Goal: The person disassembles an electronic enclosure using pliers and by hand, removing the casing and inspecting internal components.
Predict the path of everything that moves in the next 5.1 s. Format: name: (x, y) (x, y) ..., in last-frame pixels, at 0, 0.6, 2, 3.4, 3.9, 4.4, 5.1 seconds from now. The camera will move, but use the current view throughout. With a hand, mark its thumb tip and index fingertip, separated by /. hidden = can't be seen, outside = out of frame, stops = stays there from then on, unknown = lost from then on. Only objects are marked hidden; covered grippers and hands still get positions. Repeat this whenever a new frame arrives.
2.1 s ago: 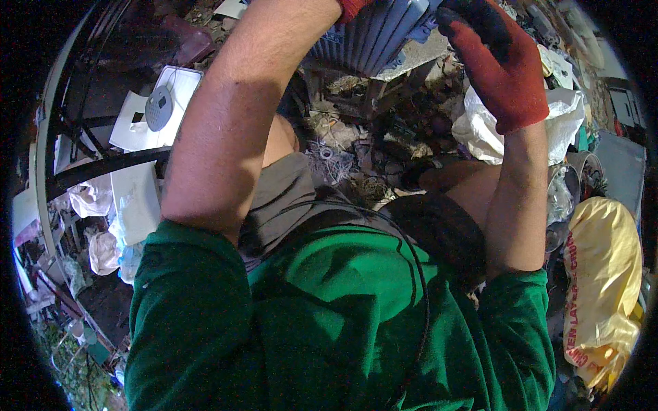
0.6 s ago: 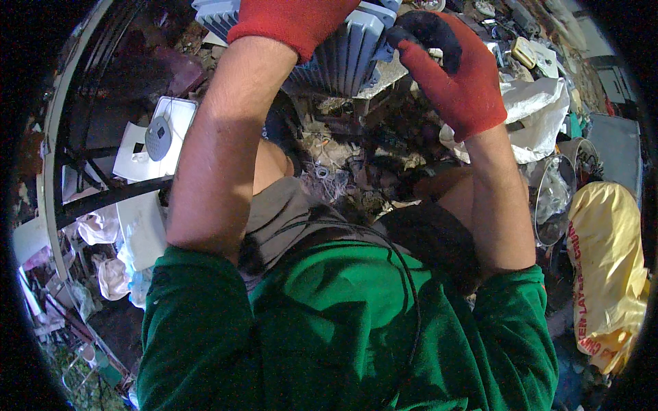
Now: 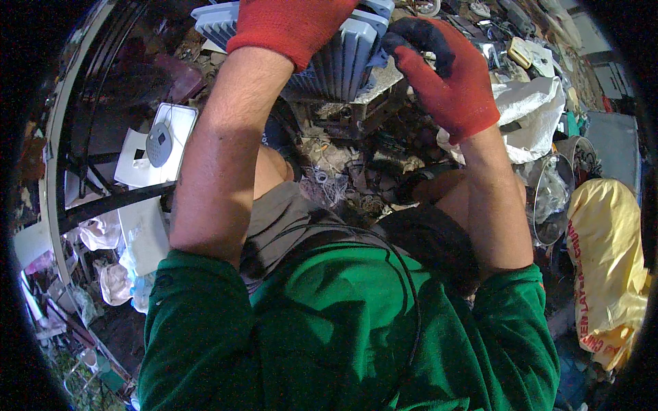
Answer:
gray finned metal enclosure: (311, 36) (309, 34) (304, 24) (303, 21) (297, 24) (298, 26) (298, 31)

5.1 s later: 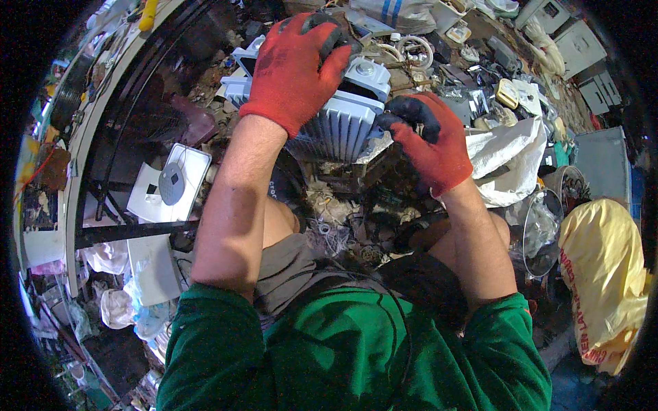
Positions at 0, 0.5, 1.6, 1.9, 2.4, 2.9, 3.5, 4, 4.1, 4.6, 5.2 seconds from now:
small thin metal hex key: hidden hidden hidden hidden hidden hidden (431, 75) (425, 82) (427, 84) (414, 94) hidden
left hand: (346, 52)/(332, 26) (344, 52)/(329, 25) (337, 53)/(325, 28) (333, 54)/(318, 30) (328, 53)/(316, 32) (340, 61)/(342, 42) (357, 73)/(352, 42) (360, 73)/(355, 43) (361, 72)/(356, 43) stops
right hand: (391, 131)/(397, 102) (389, 130)/(398, 107) (388, 129)/(393, 104) (391, 130)/(392, 103) (386, 131)/(391, 107) (393, 94)/(395, 62) (444, 96)/(428, 55) (436, 88)/(438, 60) (429, 91)/(436, 64) (413, 109)/(428, 79) (410, 104)/(425, 78)

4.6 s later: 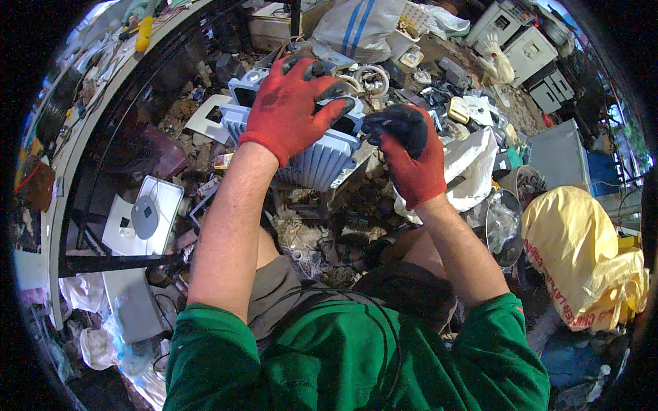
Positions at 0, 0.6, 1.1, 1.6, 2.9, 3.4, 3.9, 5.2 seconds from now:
small thin metal hex key: (381, 122) hidden hidden hidden (334, 97) hidden hidden hidden
right hand: (381, 135)/(393, 109) (378, 131)/(391, 109) (376, 136)/(383, 111) (381, 133)/(392, 116) (378, 125)/(377, 90) (378, 125)/(362, 99) (384, 139)/(370, 116) (371, 117)/(380, 98)

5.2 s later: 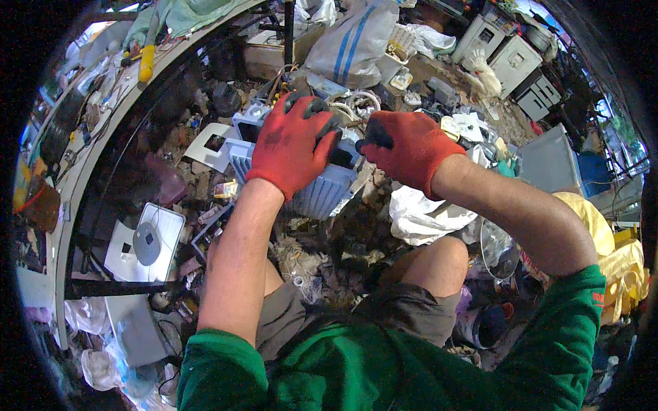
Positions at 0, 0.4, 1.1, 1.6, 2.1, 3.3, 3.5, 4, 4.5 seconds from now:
right hand: (367, 152)/(375, 132) (376, 151)/(357, 125) (381, 155)/(364, 140) (370, 150)/(383, 135) (394, 153)/(380, 148) (373, 158)/(353, 152) (377, 160)/(362, 142) (378, 164)/(364, 146) (382, 150)/(369, 144)

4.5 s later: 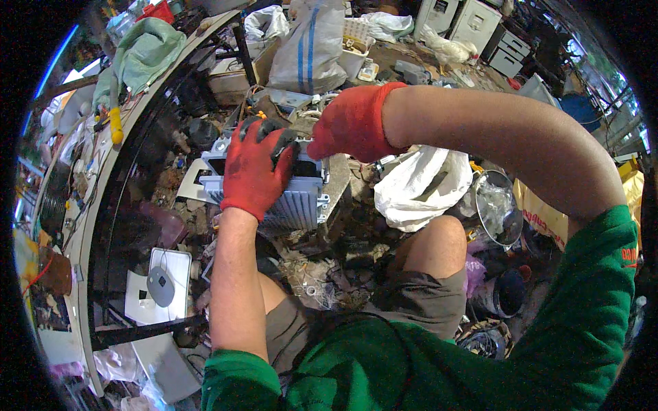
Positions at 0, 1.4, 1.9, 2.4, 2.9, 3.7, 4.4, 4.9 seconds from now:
right hand: (344, 151)/(331, 148) (325, 162)/(323, 152) (341, 155)/(304, 157) (340, 155)/(329, 154) (339, 162)/(318, 149) (340, 169)/(321, 167) (334, 165)/(339, 147) (332, 151)/(323, 149)

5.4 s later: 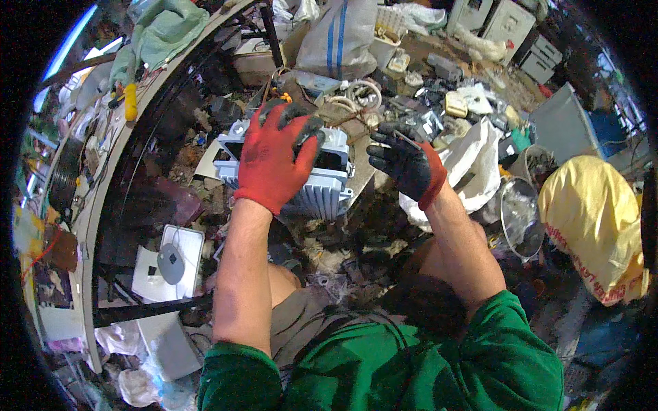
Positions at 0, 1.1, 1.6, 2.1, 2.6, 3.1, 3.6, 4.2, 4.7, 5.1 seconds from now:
gray finned metal enclosure: (288, 171) (286, 172) (287, 170) (288, 169) (288, 170) (288, 170) (288, 169) (293, 170) (304, 187) (296, 181)
left hand: (311, 140)/(304, 117) (302, 143)/(303, 119) (304, 141)/(305, 118) (300, 139)/(301, 118) (303, 142)/(304, 118) (302, 142)/(303, 119) (303, 141)/(303, 118) (298, 144)/(298, 119) (287, 185)/(296, 131) (279, 184)/(299, 138)
right hand: (398, 132)/(384, 126) (352, 186)/(359, 159) (352, 182)/(361, 153) (350, 183)/(358, 156) (352, 180)/(363, 152) (350, 184)/(358, 155) (350, 185)/(354, 158) (360, 179)/(357, 154) (340, 186)/(344, 151) (344, 187)/(347, 160)

